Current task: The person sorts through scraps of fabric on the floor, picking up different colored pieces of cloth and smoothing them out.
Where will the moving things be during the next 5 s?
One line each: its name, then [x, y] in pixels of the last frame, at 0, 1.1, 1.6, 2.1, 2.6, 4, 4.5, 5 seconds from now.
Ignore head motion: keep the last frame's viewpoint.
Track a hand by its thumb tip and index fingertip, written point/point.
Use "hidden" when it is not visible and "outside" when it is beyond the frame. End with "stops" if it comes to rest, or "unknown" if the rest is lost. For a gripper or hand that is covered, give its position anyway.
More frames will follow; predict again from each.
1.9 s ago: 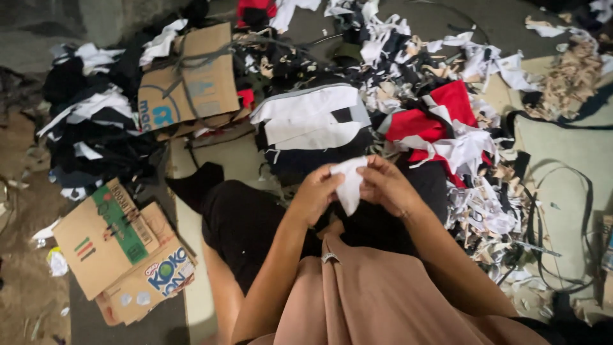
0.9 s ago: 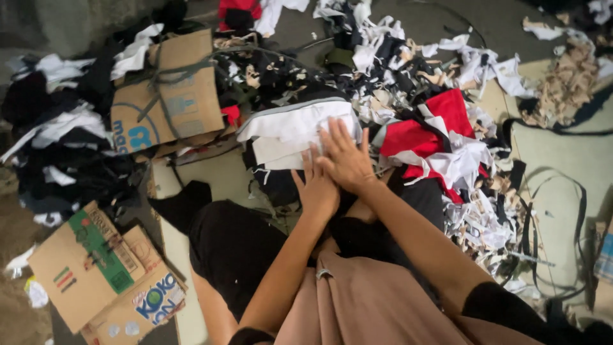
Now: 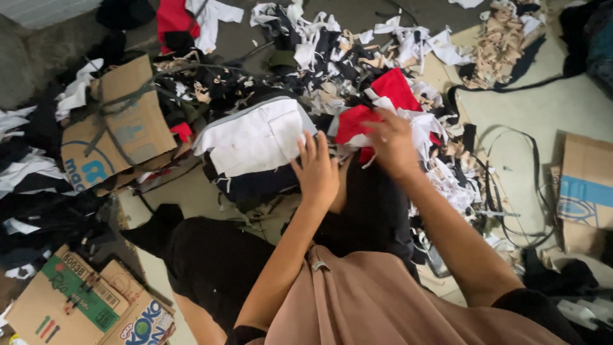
long white fabric strip: hidden [401, 154] [365, 187] [350, 188] [364, 189] [277, 180] [265, 184] [265, 189]
left hand: [335, 162]/[320, 134] [377, 177]/[378, 168] [347, 214]/[343, 202] [326, 199]/[330, 192] [350, 209]/[357, 206] [229, 202]/[229, 196] [265, 200]/[244, 183] [271, 204]/[248, 184]
right hand: [369, 131]/[363, 123] [380, 185]/[385, 176] [369, 190]/[370, 186] [354, 190]/[352, 176] [377, 180]/[377, 176] [298, 168]/[300, 159] [259, 191]/[250, 166] [258, 193]/[249, 169]

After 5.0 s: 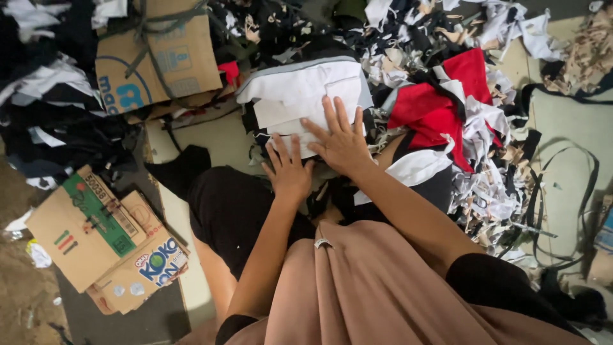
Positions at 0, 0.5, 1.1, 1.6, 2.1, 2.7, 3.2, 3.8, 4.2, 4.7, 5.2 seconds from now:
long white fabric strip: [306, 145] [320, 149] stops
tapered white fabric strip: [414, 169] [392, 177] [405, 177] [353, 165] [294, 196] [257, 143] [274, 154] [265, 133] [265, 133] [267, 132] [266, 120]
narrow white fabric scrap: [358, 153] [358, 153] [358, 153] [358, 153] [358, 153] [358, 153] [358, 153] [358, 153] [358, 153] [349, 154] [339, 155]
left hand: [312, 161]/[294, 135] [371, 163]/[358, 137] [390, 177]/[386, 171] [303, 157]/[306, 150] [294, 189]/[295, 177] [287, 171]/[287, 162] [282, 161]/[272, 136] [290, 167]/[271, 142] [292, 170]/[268, 147] [318, 176]/[296, 156] [304, 165]/[282, 138]
right hand: [305, 148]/[301, 119] [387, 162]/[387, 144] [396, 165]/[405, 159] [372, 152]/[369, 141] [291, 184]/[286, 172] [260, 81]/[256, 82] [265, 124]/[274, 125] [265, 106]/[266, 87] [266, 119]/[254, 98] [270, 139]/[263, 114] [338, 156]/[348, 155]

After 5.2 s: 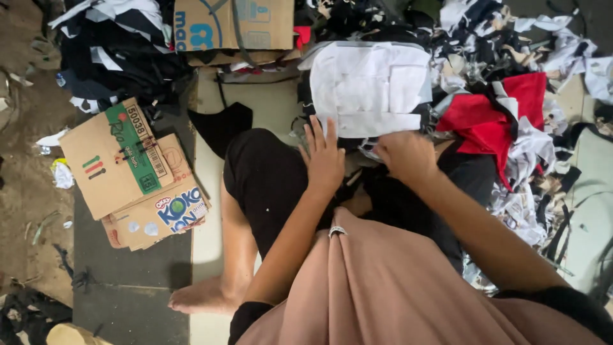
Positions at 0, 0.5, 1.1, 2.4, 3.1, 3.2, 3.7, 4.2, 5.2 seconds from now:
narrow white fabric scrap: [372, 150] [370, 157] [391, 136] [409, 92] [400, 78] stops
pointed red fabric piece: [487, 130] [487, 130] [487, 130] [487, 130] [483, 140] [496, 139] [481, 178] [462, 167] [355, 96]
left hand: [341, 150]/[328, 119] [344, 154]/[339, 121] [389, 139]/[388, 127] [371, 170]/[372, 152] [416, 169]/[424, 158] [415, 170]/[423, 159] [454, 164]/[437, 158] [466, 170]/[453, 144] [332, 120]/[325, 95]
right hand: [376, 149]/[386, 150] [383, 155]/[387, 157] [396, 112]/[400, 107] [365, 106]/[384, 79] [469, 158]/[474, 153] [499, 152]/[502, 154] [447, 181]/[447, 177] [473, 150]/[475, 154] [376, 127]/[380, 114]

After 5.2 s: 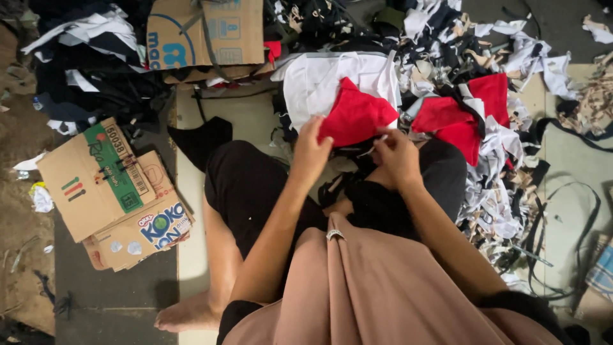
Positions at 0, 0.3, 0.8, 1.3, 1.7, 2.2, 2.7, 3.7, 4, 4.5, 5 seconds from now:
pointed red fabric piece: [354, 115] [353, 105] [352, 108] [363, 107] [359, 131] stops
red fabric piece: [438, 113] [438, 113] [438, 113] [438, 113] [431, 124] [515, 109] [409, 157] [420, 120] [397, 111] [385, 95] [377, 83]
left hand: [333, 138]/[324, 114] [347, 146]/[337, 116] [341, 158]/[334, 125] [364, 157]/[361, 121] [410, 156]/[418, 126] [422, 162]/[420, 143] [402, 144]/[411, 142] [396, 153]/[388, 122] [365, 153]/[358, 121] [318, 148]/[314, 128] [361, 149]/[347, 122]
right hand: [375, 143]/[378, 130] [341, 121]/[341, 94] [331, 120]/[333, 94] [367, 119]/[371, 99] [437, 125]/[433, 115] [530, 113]/[531, 118] [410, 174]/[409, 161] [460, 94]/[458, 85] [441, 85]/[420, 86] [396, 58]/[388, 67] [384, 85]/[399, 51]

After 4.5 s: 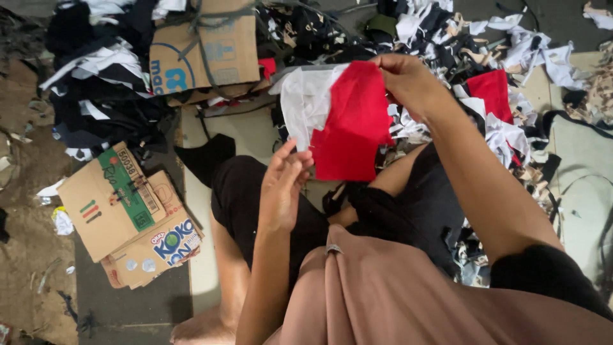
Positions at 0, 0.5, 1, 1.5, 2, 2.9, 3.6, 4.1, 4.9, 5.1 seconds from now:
red fabric piece: [360, 103] [356, 91] [358, 97] [356, 89] stops
light gray fabric piece: [435, 112] [435, 112] [435, 112] [435, 112] [435, 112] [496, 189] [497, 182] [362, 158] [317, 111] [320, 117]
left hand: [297, 162]/[294, 142] [347, 157]/[331, 131] [350, 162]/[335, 135] [363, 155]/[351, 126] [409, 152]/[402, 116] [510, 170]/[532, 150] [470, 138]/[494, 107] [315, 148]/[311, 124] [315, 129]/[299, 107] [310, 133]/[298, 113]
right hand: [365, 67]/[359, 77] [364, 92]/[374, 59] [328, 118]/[331, 93] [399, 107]/[396, 99] [450, 110]/[452, 105] [529, 190]/[539, 153] [510, 183]/[505, 173] [347, 153]/[340, 145] [313, 123]/[315, 99] [314, 123]/[320, 101]

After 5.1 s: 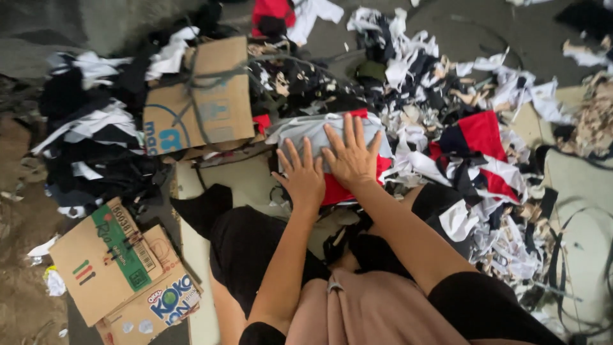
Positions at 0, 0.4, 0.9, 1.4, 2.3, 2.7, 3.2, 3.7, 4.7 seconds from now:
light gray fabric piece: [326, 142] [329, 139] [319, 125] stops
white fabric offcut: [458, 220] [458, 220] [455, 215] [451, 208] [349, 163] [328, 153] [332, 165] [337, 163] [350, 158]
left hand: [318, 159]/[306, 140] [323, 163]/[308, 144] [430, 184]/[421, 157] [443, 198]/[442, 172] [328, 167]/[327, 157] [322, 161]/[306, 141] [338, 169]/[326, 146] [367, 155]/[354, 129] [437, 176]/[438, 165]
right hand: [323, 150]/[326, 127] [328, 149]/[330, 125] [431, 185]/[446, 162] [448, 204]/[449, 200] [358, 147]/[355, 140] [340, 153]/[336, 126] [324, 161]/[321, 135] [351, 147]/[352, 118] [454, 169]/[447, 161]

